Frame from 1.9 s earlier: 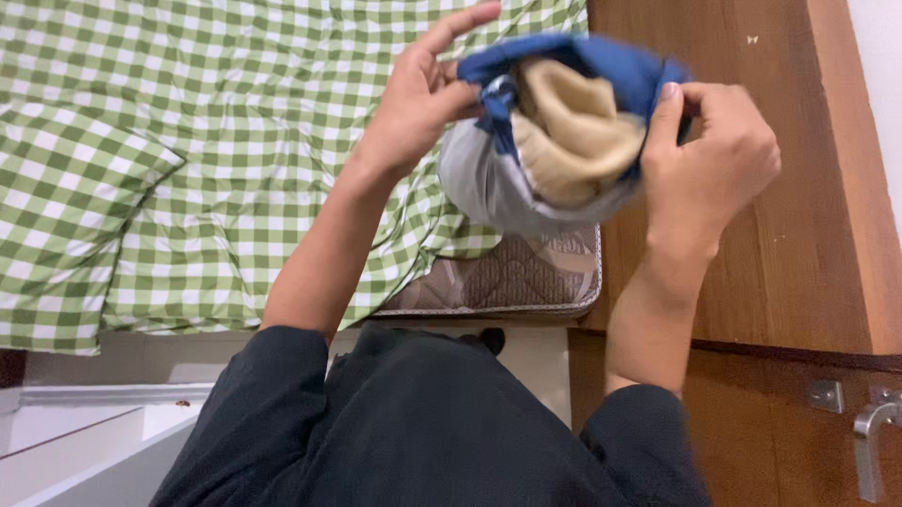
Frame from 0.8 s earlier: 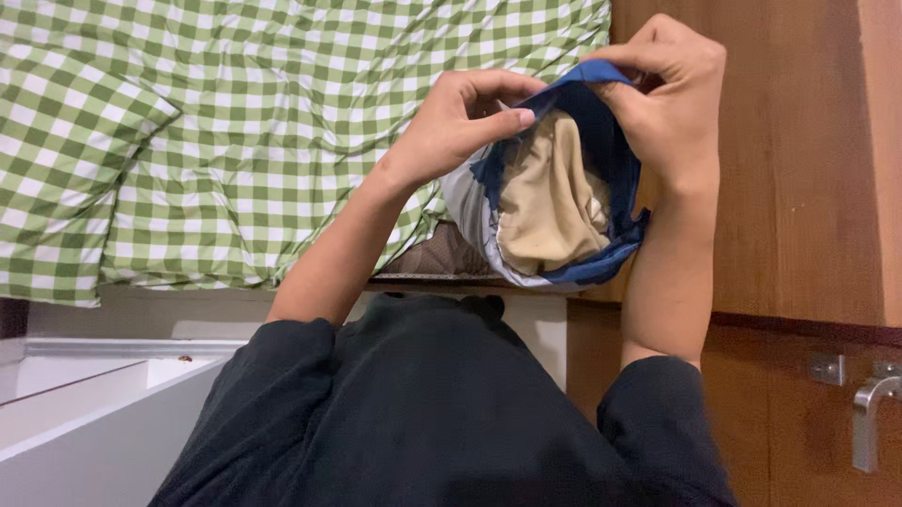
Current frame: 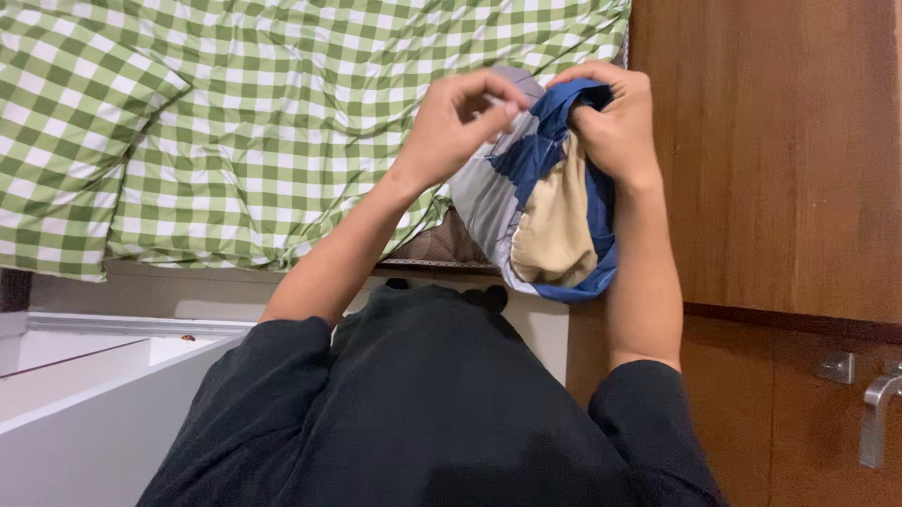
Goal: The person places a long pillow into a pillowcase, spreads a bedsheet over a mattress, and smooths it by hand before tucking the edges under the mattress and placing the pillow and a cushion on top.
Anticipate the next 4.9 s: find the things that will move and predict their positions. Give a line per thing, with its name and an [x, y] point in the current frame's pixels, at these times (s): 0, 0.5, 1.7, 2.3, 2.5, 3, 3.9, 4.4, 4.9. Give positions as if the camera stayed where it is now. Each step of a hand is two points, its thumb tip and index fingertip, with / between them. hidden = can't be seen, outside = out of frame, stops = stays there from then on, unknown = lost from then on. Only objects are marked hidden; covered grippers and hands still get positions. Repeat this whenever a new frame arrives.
long bolster pillow in grey and blue cover: [533, 190] [534, 183] [373, 170] [354, 183] [305, 203] [176, 370] [231, 497] [243, 460] [239, 455]
left hand: [514, 105]/[524, 98] [541, 166]/[524, 123] [202, 150]/[212, 130] [145, 201]/[141, 180] [26, 273]/[15, 256] outside outside outside outside
right hand: [573, 101]/[555, 84] [567, 92]/[545, 68] [386, 227]/[370, 218] [448, 195]/[442, 222] [404, 197]/[401, 214] [275, 253]/[283, 267] [270, 460]/[282, 428] [275, 366]/[286, 368] [257, 360]/[268, 360]

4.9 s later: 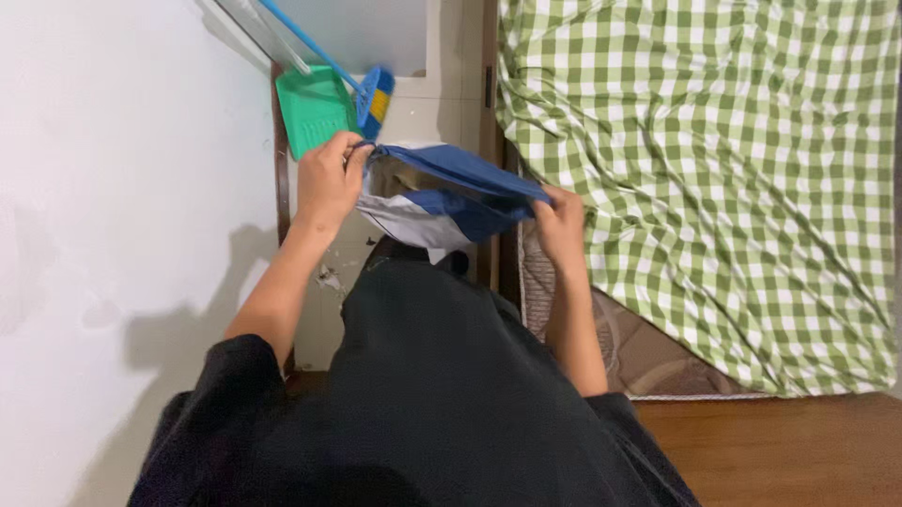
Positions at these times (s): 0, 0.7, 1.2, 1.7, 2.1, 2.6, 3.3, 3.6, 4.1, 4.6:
long bolster pillow in grey and blue cover: [444, 200] [442, 227] [423, 265] [261, 294] [559, 148] hidden outside outside outside outside
left hand: [369, 142]/[360, 140] [351, 163]/[352, 154] [410, 234]/[415, 213] [469, 165]/[482, 157] [604, 103]/[612, 53] outside outside outside outside outside
right hand: [535, 195]/[531, 203] [522, 206]/[511, 214] [538, 214]/[526, 218] [620, 244]/[629, 221] [469, 203]/[510, 184] [544, 106]/[564, 96] outside outside outside outside

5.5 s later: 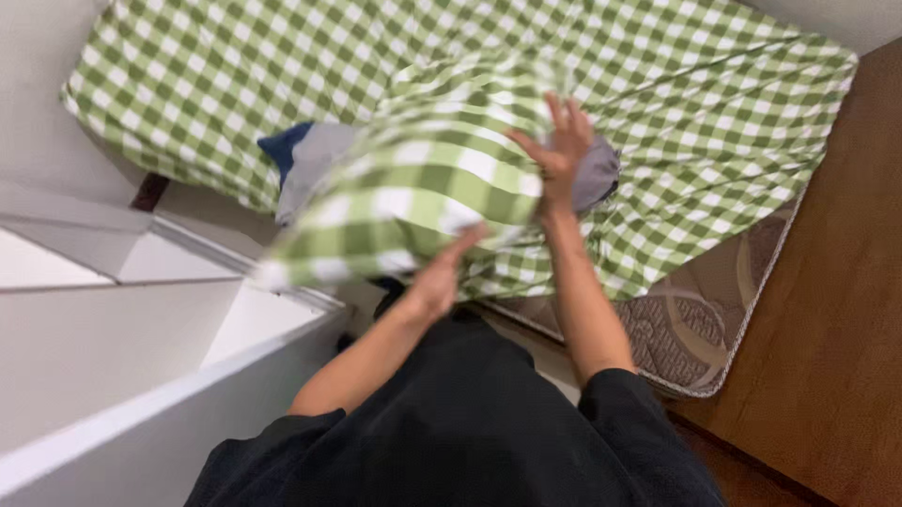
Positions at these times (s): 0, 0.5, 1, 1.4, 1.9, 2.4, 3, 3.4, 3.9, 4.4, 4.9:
green checked pillow: [430, 176] [493, 201] [498, 216] [516, 258] [535, 249] [554, 230] [560, 248] [562, 252] [565, 253] [550, 274] [520, 240]
left hand: [476, 241]/[472, 226] [474, 295]/[471, 277] [418, 208]/[407, 191] [445, 209]/[451, 210] [514, 242]/[502, 226] [537, 204]/[533, 197] [575, 261]/[568, 253] [582, 260]/[581, 249] [561, 251]/[559, 244] [544, 264]/[545, 280] [493, 224]/[480, 217]
right hand: [521, 152]/[509, 142] [529, 272]/[527, 259] [478, 184]/[476, 156] [516, 214]/[520, 202] [565, 281]/[568, 274] [592, 278]/[593, 273] [604, 267]/[604, 245] [603, 257]/[599, 245] [610, 256]/[603, 247] [600, 244]/[600, 232] [638, 262]/[645, 251]

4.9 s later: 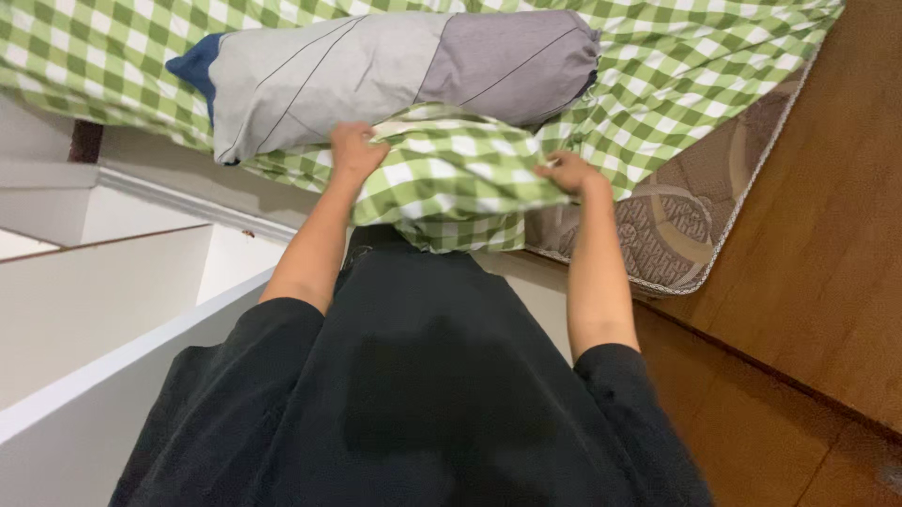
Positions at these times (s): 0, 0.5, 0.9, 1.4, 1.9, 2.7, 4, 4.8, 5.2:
long bolster pillow in grey and blue cover: [395, 73] [395, 73] [395, 73] [395, 73] [395, 73] [395, 73] outside [126, 20] [126, 20]
green checked pillow: [458, 176] [453, 201] [505, 152] [470, 153] [467, 147] [390, 111] [327, 90] outside outside
left hand: [382, 149]/[368, 144] [375, 174]/[386, 182] [366, 94]/[386, 99] [404, 200]/[377, 167] [400, 179]/[393, 176] [340, 62]/[323, 22] [189, 27]/[168, 27] [297, 98]/[292, 83] [359, 178]/[358, 169]
right hand: [533, 171]/[547, 160] [537, 205]/[541, 181] [617, 140]/[619, 129] [547, 168]/[559, 163] [534, 164]/[536, 163] [437, 162]/[452, 167] [377, 75]/[362, 69] [424, 157]/[437, 152] [468, 225]/[472, 234]

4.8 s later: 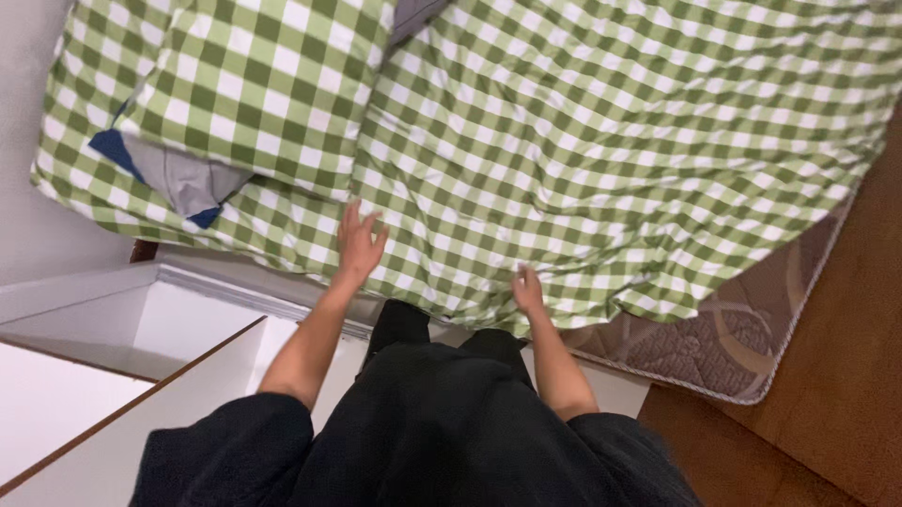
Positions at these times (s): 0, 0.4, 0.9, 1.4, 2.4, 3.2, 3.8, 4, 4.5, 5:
green checked bedsheet: [521, 134] [521, 134] [521, 134] [521, 134] [506, 196] [553, 239] [573, 261] [602, 273] [583, 290] [576, 288]
left hand: [386, 229]/[379, 212] [445, 300]/[443, 288] [565, 381]/[574, 357] [566, 408]/[563, 386] [591, 313]/[586, 300] [644, 433]/[641, 424] [616, 417]/[611, 404] [619, 412]/[607, 393] [639, 376]/[637, 372] [711, 429]/[699, 425]
right hand: [508, 270]/[519, 260] [552, 337]/[553, 339] [623, 425]/[625, 417] [661, 417]/[657, 409] [684, 279]/[670, 268] [758, 346]/[736, 330] [760, 402]/[734, 387] [792, 431]/[766, 411] [747, 419]/[749, 403] [738, 389]/[727, 373]

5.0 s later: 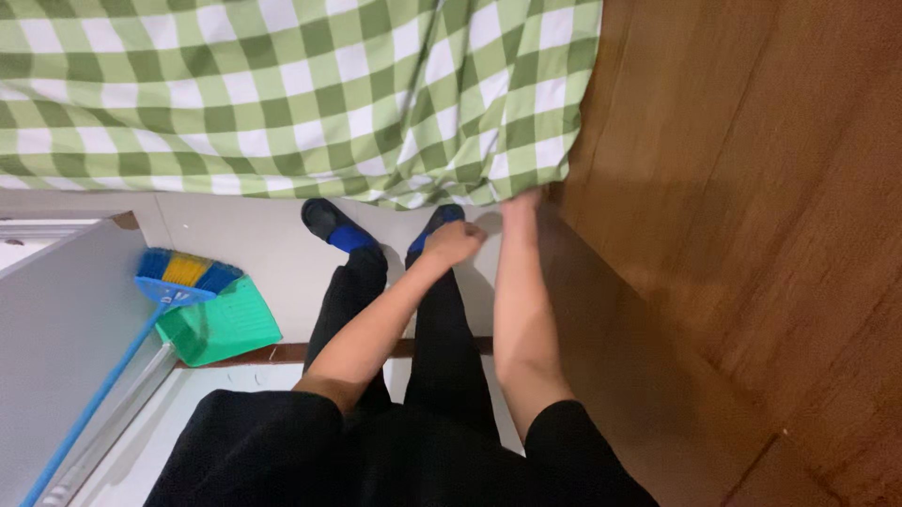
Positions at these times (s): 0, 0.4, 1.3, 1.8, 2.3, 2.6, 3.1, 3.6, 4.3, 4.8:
green checked bedsheet: [317, 96] [332, 111] [337, 102] [343, 109] [301, 123] [295, 130] [316, 139] [314, 118] [324, 115] [242, 82]
left hand: [475, 225]/[467, 226] [548, 189]/[560, 166] [563, 124]/[564, 98] [589, 120]/[614, 89] [406, 224]/[409, 223] [257, 186]/[271, 165] [255, 169]/[283, 144] [258, 207]/[289, 191] [171, 205]/[209, 188] [143, 218]/[183, 197]
right hand: [541, 158]/[528, 142] [536, 158]/[530, 144] [543, 154]/[533, 139] [533, 224]/[525, 211] [544, 175]/[518, 156] [524, 203]/[509, 192] [433, 174]/[410, 165] [455, 161]/[429, 146] [526, 216]/[506, 199] [377, 148]/[354, 137]

